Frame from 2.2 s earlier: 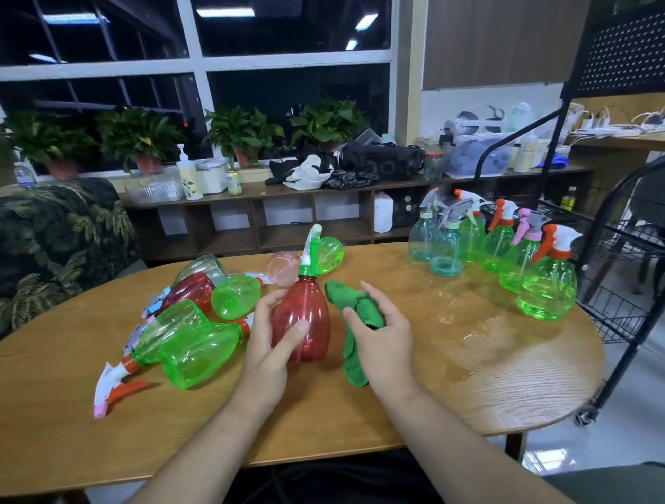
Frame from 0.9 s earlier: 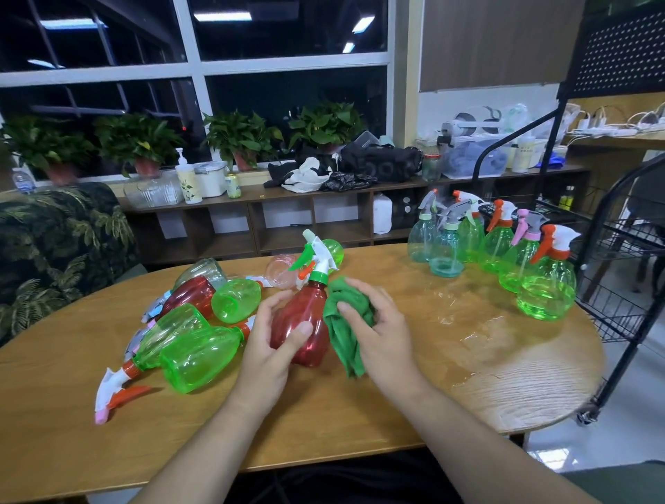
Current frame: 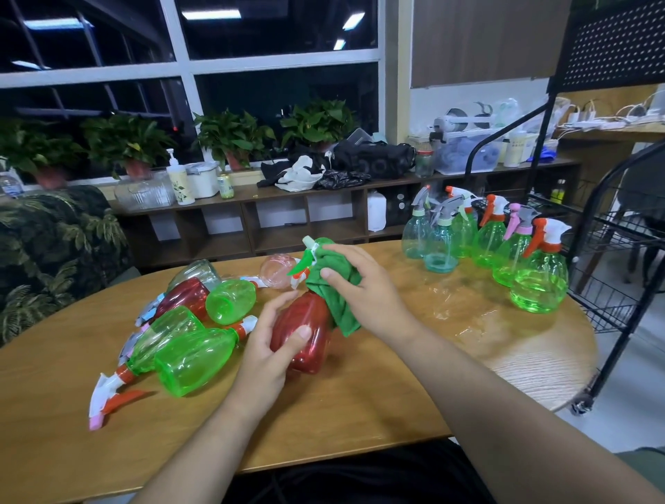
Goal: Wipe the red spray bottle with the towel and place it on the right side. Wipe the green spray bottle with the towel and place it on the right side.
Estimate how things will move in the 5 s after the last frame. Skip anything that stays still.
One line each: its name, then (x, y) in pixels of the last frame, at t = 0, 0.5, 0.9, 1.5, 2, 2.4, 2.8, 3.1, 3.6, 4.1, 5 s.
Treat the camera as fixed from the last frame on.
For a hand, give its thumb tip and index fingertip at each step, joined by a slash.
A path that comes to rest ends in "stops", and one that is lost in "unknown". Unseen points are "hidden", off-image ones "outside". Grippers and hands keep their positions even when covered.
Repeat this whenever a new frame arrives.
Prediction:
red spray bottle with green and white trigger: (304, 325) (298, 321) (291, 322) (292, 324) (289, 311) (335, 290) (423, 266) (453, 248) (469, 259) stops
green towel: (336, 289) (349, 298) (349, 297) (350, 302) (347, 312) (377, 317) (464, 292) (513, 284) (548, 292) (509, 286) (294, 301)
left hand: (311, 326)/(302, 295) (296, 322)/(292, 294) (285, 321)/(285, 294) (282, 322)/(292, 293) (284, 313)/(281, 284) (343, 291)/(333, 259) (430, 269)/(419, 244) (463, 254)/(441, 234) (481, 269)/(453, 242) (466, 256)/(468, 264) (298, 257)/(292, 259)
right hand: (324, 272)/(321, 251) (330, 262)/(326, 260) (325, 267)/(322, 268) (332, 262)/(324, 268) (336, 271)/(329, 271) (367, 269)/(359, 265) (451, 245)/(448, 241) (507, 235)/(505, 231) (545, 246)/(539, 242) (516, 237)/(504, 239) (315, 282)/(314, 264)

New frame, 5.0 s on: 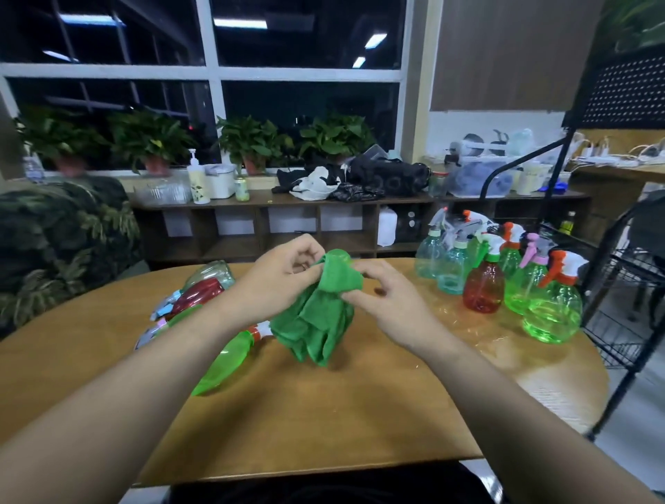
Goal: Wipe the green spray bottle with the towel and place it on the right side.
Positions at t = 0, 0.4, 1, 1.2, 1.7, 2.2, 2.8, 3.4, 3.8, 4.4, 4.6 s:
green towel: (318, 310) (344, 313) (365, 322) (354, 315) (329, 317) (355, 318) (352, 334) (338, 342) (337, 348) (320, 344) (309, 352)
left hand: (326, 267)/(320, 269) (325, 263)/(344, 275) (343, 312)/(349, 287) (331, 308)/(338, 282) (300, 290)/(304, 297) (322, 310)/(316, 298) (342, 311)/(343, 326) (325, 327)/(326, 330) (330, 310)/(327, 333) (305, 349)/(306, 332) (301, 341)/(299, 337)
right hand: (341, 293)/(339, 275) (357, 249)/(352, 266) (354, 265)/(369, 273) (371, 298)/(358, 274) (371, 300)/(365, 268) (358, 318)/(343, 299) (351, 320)/(337, 311) (342, 332)/(334, 317) (336, 339)/(328, 327) (332, 339)/(333, 324) (318, 343)/(314, 330)

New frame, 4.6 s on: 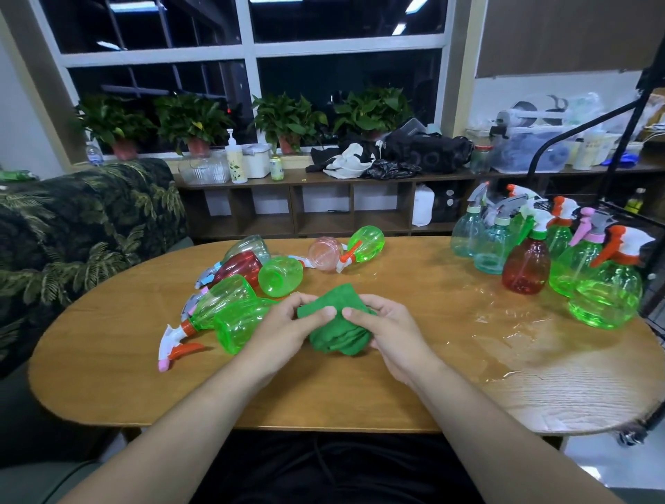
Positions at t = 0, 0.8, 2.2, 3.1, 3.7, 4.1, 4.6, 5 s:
green towel: (338, 321) (344, 313) (403, 294) (396, 291) (383, 306) (368, 318) (383, 302) (387, 295)
green spray bottle with orange and white trigger: (243, 324) (248, 321) (361, 289) (367, 318) (356, 307) (331, 292) (358, 309) (376, 321)
left hand: (330, 310)/(328, 307) (263, 342)/(234, 295) (369, 331)/(338, 271) (364, 358)/(363, 281) (370, 342)/(338, 270) (349, 314)/(309, 263) (371, 346)/(341, 271) (383, 364)/(360, 282)
right hand: (347, 313)/(343, 301) (342, 309)/(342, 292) (397, 291)/(401, 279) (394, 300)/(393, 269) (399, 325)/(371, 293) (394, 335)/(359, 309) (401, 326)/(373, 285) (382, 307)/(380, 273)

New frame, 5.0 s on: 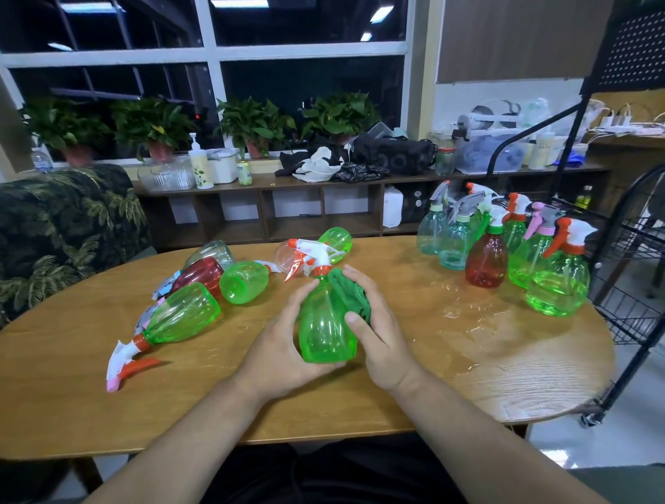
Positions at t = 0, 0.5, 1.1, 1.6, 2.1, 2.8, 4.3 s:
green towel: (350, 295) (332, 304) (349, 295) (368, 297) (351, 298) (355, 295) (340, 310)
green spray bottle with orange and white trigger: (326, 321) (299, 302) (322, 319) (337, 327) (330, 327) (330, 324) (302, 305)
left hand: (349, 366)/(323, 283) (332, 333)/(289, 272) (347, 361)/(316, 283) (354, 380)/(333, 286) (352, 366)/(323, 286) (354, 367)/(322, 285) (329, 333)/(285, 274)
right hand: (345, 307)/(343, 274) (334, 320)/(319, 302) (350, 302)/(339, 279) (366, 295)/(356, 277) (350, 306)/(339, 283) (352, 299)/(344, 274) (339, 318)/(324, 291)

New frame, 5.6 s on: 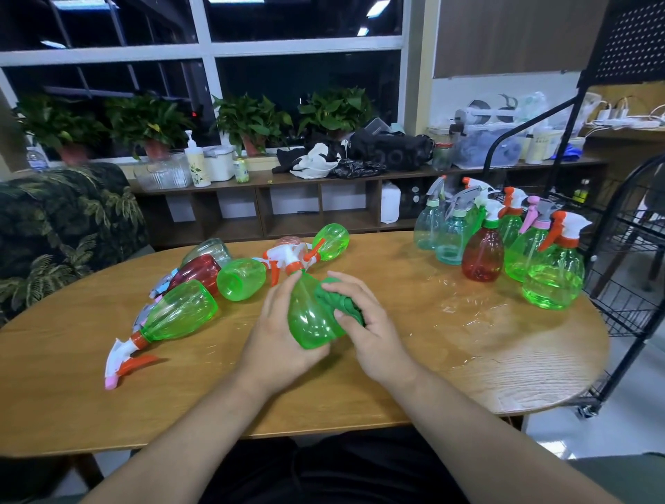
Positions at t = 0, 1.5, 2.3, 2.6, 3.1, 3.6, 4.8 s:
green towel: (341, 302) (358, 292) (338, 305) (356, 290) (357, 290) (339, 305) (356, 288)
green spray bottle with orange and white trigger: (313, 311) (333, 329) (306, 307) (331, 327) (335, 328) (305, 306) (332, 322)
left hand: (333, 343)/(303, 275) (345, 367)/(330, 285) (328, 337)/(292, 271) (349, 367)/(324, 285) (350, 363)/(330, 284) (330, 336)/(293, 271) (352, 366)/(324, 279)
right hand: (339, 312)/(324, 287) (350, 293)/(346, 274) (333, 312)/(323, 288) (348, 291)/(343, 273) (348, 292)/(344, 274) (335, 313)/(325, 289) (351, 288)/(344, 274)

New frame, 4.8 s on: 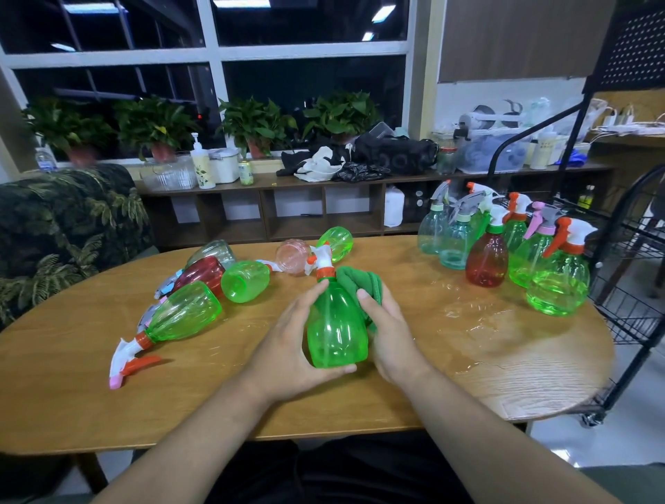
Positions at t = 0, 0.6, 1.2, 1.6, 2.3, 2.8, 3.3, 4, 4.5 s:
green towel: (361, 291) (363, 292) (350, 298) (342, 309) (363, 290) (349, 297) (342, 306) (357, 292) (359, 293)
green spray bottle with orange and white trigger: (336, 325) (337, 326) (323, 315) (300, 302) (336, 323) (326, 318) (300, 302) (338, 328) (339, 329)
left hand: (355, 370)/(328, 282) (354, 373)/(331, 284) (346, 347)/(308, 273) (328, 327)/(282, 267) (354, 366)/(328, 281) (348, 352)/(315, 277) (329, 328)/(282, 268) (353, 363)/(330, 286) (359, 368)/(331, 283)
right hand: (356, 291)/(349, 277) (355, 291)/(350, 277) (346, 305)/(340, 280) (339, 315)/(330, 286) (353, 291)/(350, 276) (345, 304)/(339, 280) (337, 310)/(331, 282) (353, 295)/(347, 273) (351, 294)/(345, 275)

